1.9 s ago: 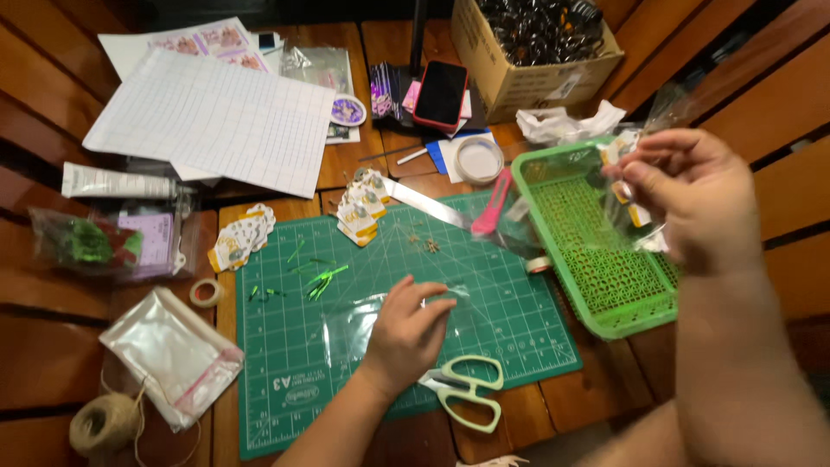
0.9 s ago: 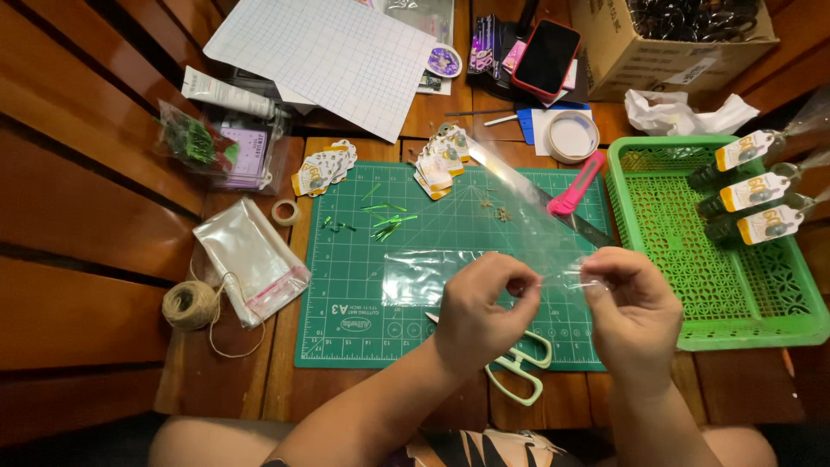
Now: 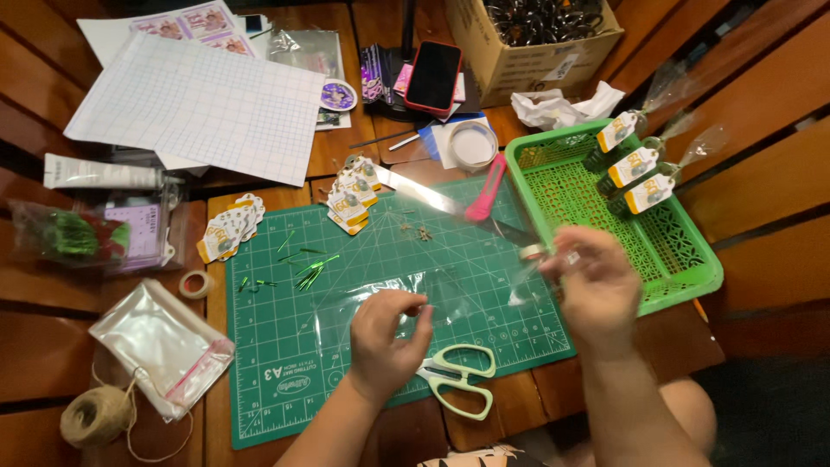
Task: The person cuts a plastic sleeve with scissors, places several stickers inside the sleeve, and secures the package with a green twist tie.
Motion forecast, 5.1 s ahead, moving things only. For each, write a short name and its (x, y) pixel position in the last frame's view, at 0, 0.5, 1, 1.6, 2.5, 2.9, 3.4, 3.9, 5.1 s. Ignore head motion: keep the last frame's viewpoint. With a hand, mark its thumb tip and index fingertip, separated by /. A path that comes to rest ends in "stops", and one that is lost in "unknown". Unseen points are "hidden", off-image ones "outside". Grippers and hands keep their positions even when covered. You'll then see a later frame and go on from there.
clear plastic sheet: (490, 233) (696, 94) outside (641, 9) (658, 24) stops
left hand: (428, 309)/(425, 303) (406, 296)/(408, 297) (412, 297)/(415, 296) (416, 296)/(418, 295) (421, 303)/(425, 302) stops
right hand: (557, 253)/(563, 238) (720, 187)/(727, 171) outside (654, 20)/(684, 3) (757, 72)/(769, 51) (751, 123)/(754, 117) (732, 138)/(743, 137) (718, 148)/(729, 146) (740, 130)/(771, 120)

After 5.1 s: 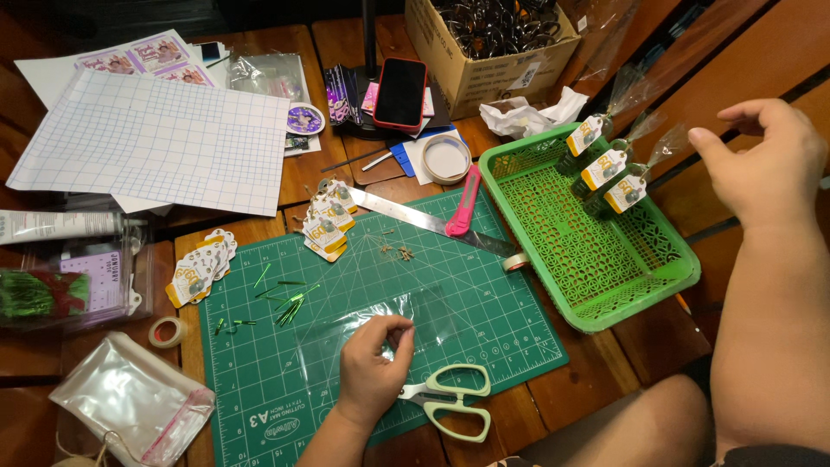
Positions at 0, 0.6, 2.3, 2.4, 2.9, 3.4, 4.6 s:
pale green scissors: (444, 397) (444, 397) hidden hidden (439, 383) (458, 395) (416, 299)
wrapped dark favor with tag: (584, 136) (584, 136) (601, 141) (610, 130) (496, 193) (315, 292) (304, 288)
left hand: (408, 331)/(412, 329) (406, 332)/(409, 331) (638, 97)/(633, 104) (639, 67)/(633, 80) (528, 48)/(534, 60) (308, 270)/(333, 266) (310, 285)/(313, 262)
right hand: (698, 129)/(726, 118) (638, 209)/(638, 210) (460, 378)/(460, 389) (454, 386)/(449, 388) (465, 406)/(459, 376) (486, 414)/(459, 385) (414, 354)/(411, 276)

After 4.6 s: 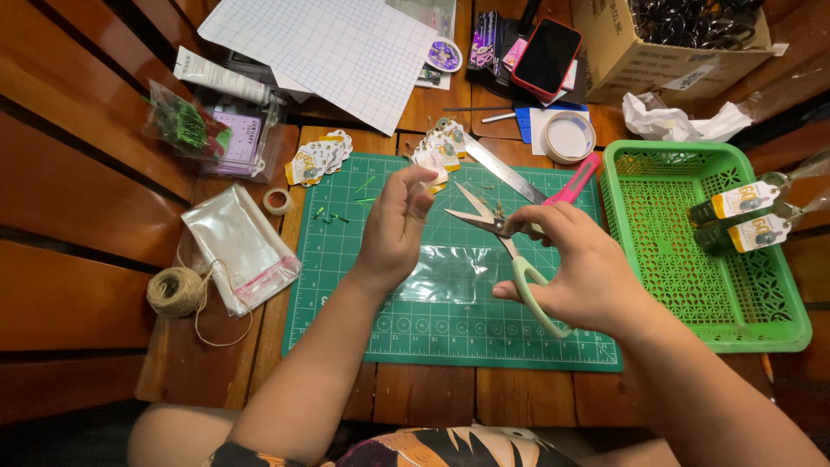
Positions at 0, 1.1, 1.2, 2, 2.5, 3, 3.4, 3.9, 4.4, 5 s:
pale green scissors: (512, 246) (495, 216) (496, 216) (500, 212) (498, 212) (521, 212) (516, 304) (482, 324) (535, 299) (535, 299)
wrapped dark favor with tag: (420, 197) (411, 203) (410, 204) (407, 204) (408, 208) (401, 216) (401, 220) (401, 231) (451, 223) (533, 210)
left hand: (425, 197)/(433, 179) (426, 193)/(434, 200) (427, 194)/(434, 200) (430, 196)/(436, 202) (435, 201)/(442, 206) (430, 207)/(433, 192) (437, 230)/(420, 174) (432, 265)/(433, 211) (422, 230)/(412, 202) (412, 244)/(388, 186)
right hand: (493, 294)/(515, 224) (485, 271)/(481, 188) (486, 268)/(481, 190) (499, 266)/(486, 193) (495, 267)/(484, 196) (503, 266)/(504, 193) (508, 346)/(515, 284) (489, 343)/(482, 293) (408, 217)/(410, 193) (609, 158)/(596, 135)

